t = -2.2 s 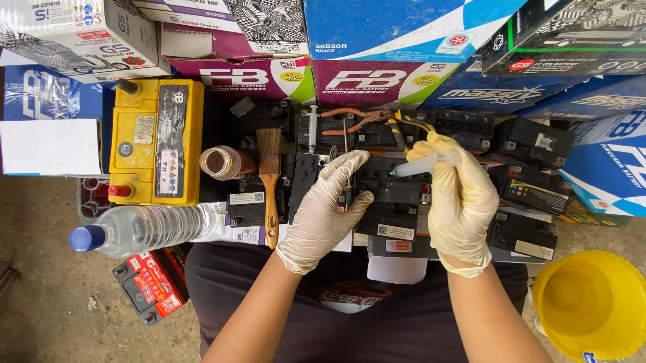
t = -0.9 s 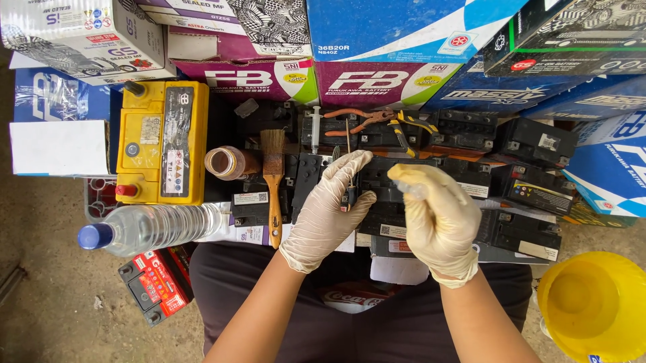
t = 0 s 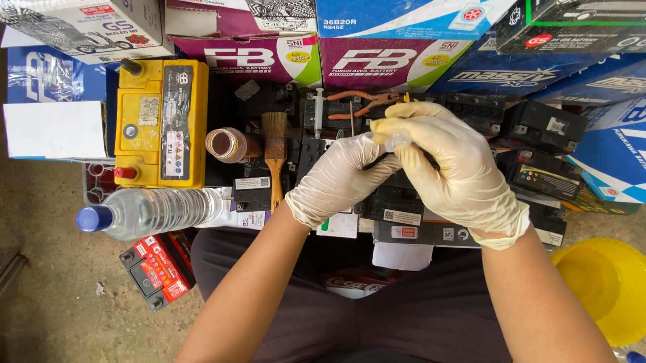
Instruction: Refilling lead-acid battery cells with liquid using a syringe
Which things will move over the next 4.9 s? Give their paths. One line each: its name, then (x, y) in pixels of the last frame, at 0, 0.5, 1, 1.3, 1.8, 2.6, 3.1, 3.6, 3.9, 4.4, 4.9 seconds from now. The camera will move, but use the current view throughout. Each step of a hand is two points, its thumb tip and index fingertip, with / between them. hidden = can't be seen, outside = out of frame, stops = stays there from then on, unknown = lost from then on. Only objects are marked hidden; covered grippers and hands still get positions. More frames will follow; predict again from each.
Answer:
large clear syringe with green needle hub: (392, 143) (389, 138) (396, 130) (398, 127) (402, 125) (403, 128) (425, 123) (452, 131) (456, 135) (457, 135) (463, 140)
left hand: (401, 160)/(413, 139) (401, 156)/(408, 128) (406, 153)/(414, 128) (405, 151)/(414, 126) (407, 150)/(417, 137) (392, 122)/(389, 147) (421, 114)/(403, 142) (447, 123)/(436, 154) (452, 128)/(436, 160) (451, 129)/(427, 158) (445, 138)/(421, 163)
right hand: (401, 140)/(380, 129) (390, 135)/(379, 124) (396, 120)/(386, 109) (400, 114)/(391, 100) (399, 104)/(389, 106) (398, 105)/(390, 101) (443, 94)/(425, 95) (473, 110)/(442, 112) (476, 118)/(446, 117) (476, 117)/(453, 115) (489, 122)/(471, 115)

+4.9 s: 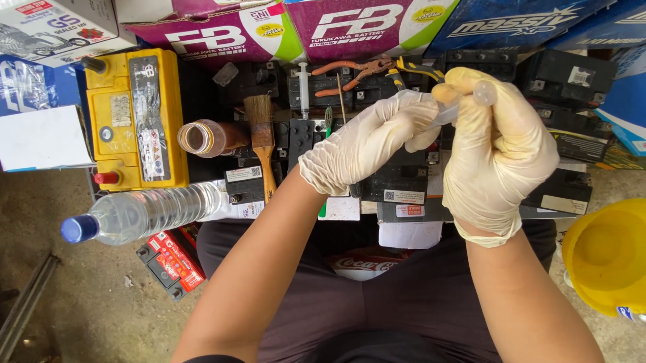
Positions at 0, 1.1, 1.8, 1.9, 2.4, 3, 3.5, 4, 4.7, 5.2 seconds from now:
large clear syringe with green needle hub: (452, 112) (438, 115) (562, 139) (575, 170) (589, 287) outside (644, 321) (635, 310) (631, 303) outside
left hand: (430, 112)/(407, 142) (383, 155)/(372, 103) (367, 184)/(364, 168) (406, 207)/(411, 180) (575, 229)/(590, 235) outside (642, 350)/outside (640, 333)/(632, 306) (627, 316)/(617, 296) (640, 331)/(645, 310)
right hand: (481, 87)/(460, 79) (484, 89)/(459, 79) outside outside (609, 352)/(617, 323) outside (627, 323)/outside (625, 314)/(634, 304) (626, 313)/(633, 305) (645, 339)/outside

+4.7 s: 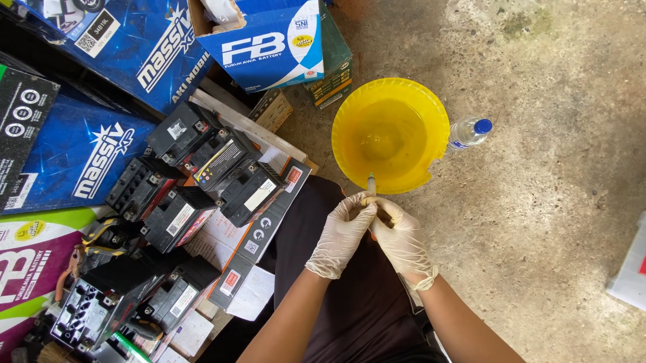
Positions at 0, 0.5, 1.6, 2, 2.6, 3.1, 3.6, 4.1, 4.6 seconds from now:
large clear syringe with green needle hub: (371, 196) (309, 231) outside outside outside outside outside outside outside
left hand: (380, 205)/(374, 193) (308, 260)/(314, 234) outside outside outside outside outside outside outside
right hand: (368, 210)/(365, 200) (320, 259)/(310, 246) outside outside outside outside outside outside outside

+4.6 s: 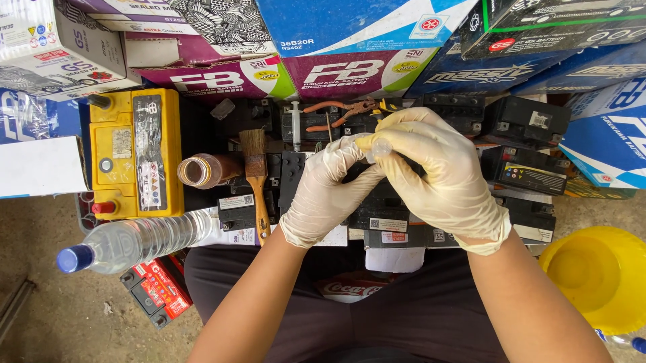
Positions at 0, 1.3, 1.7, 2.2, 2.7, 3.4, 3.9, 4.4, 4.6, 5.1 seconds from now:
large clear syringe with green needle hub: (376, 151) (433, 168) (435, 160) (439, 153) (431, 146) (418, 146) (418, 142) (413, 144) stops
left hand: (388, 167)/(386, 141) (425, 179)/(445, 160) (420, 176)/(440, 145) (419, 173)/(436, 142) (414, 158)/(427, 135) (420, 132)/(409, 164) (415, 126)/(408, 157) (412, 133)/(430, 140) (408, 132)/(434, 132) (412, 134)/(437, 144)
right hand: (380, 146)/(373, 142) (455, 163)/(448, 152) (456, 155)/(452, 140) (467, 144)/(456, 133) (454, 130)/(451, 124) (436, 125)/(428, 120) (434, 114)/(418, 112) (431, 117)/(421, 107) (426, 116)/(419, 103) (425, 118)/(423, 109)

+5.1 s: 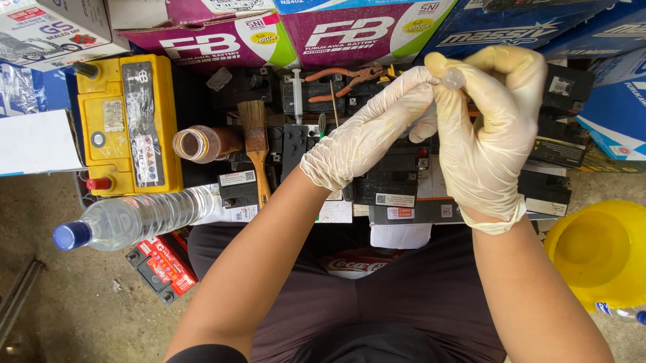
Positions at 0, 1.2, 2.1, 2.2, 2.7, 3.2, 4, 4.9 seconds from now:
large clear syringe with green needle hub: (429, 105) (427, 101) (423, 105) (426, 105) (413, 96) (412, 94) (408, 101) (415, 89)
left hand: (429, 92)/(457, 104) (411, 96)/(447, 96) (404, 108)/(435, 81) (409, 107)/(438, 79) (399, 92)/(429, 72) (402, 84)/(426, 93) (396, 98)/(416, 62) (402, 97)/(432, 84)
right hand: (444, 74)/(442, 63) (440, 61)/(420, 61) (435, 70)/(417, 73) (443, 70)/(420, 74) (415, 52)/(399, 51) (419, 32)/(390, 44) (413, 60)/(401, 60) (430, 25)/(410, 34)

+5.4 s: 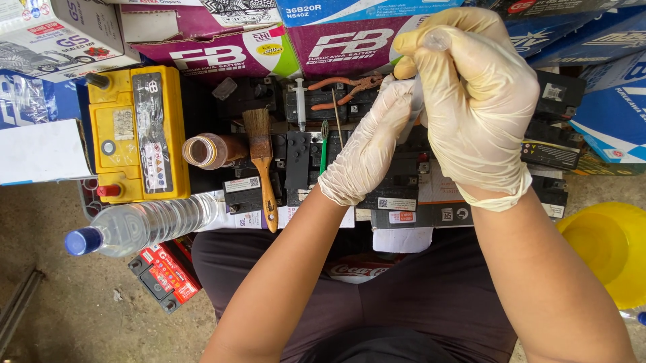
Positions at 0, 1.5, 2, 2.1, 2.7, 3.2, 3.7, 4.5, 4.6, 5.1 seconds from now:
large clear syringe with green needle hub: (416, 96) (412, 102) (411, 103) (412, 103) (426, 98) (434, 161) outside outside outside (614, 297)
left hand: (402, 102)/(432, 87) (397, 105)/(414, 74) (396, 111)/(412, 77) (396, 111)/(412, 76) (408, 115)/(428, 79) (435, 182)/(474, 151) (620, 329)/outside outside outside (601, 296)/(602, 270)
right hand: (428, 38)/(407, 41) (419, 50)/(406, 53) (415, 53)/(404, 54) (415, 53)/(404, 55) (437, 65)/(406, 56) (531, 269)/(548, 135) outside (608, 331)/outside (612, 324)/outside (610, 293)/(619, 283)

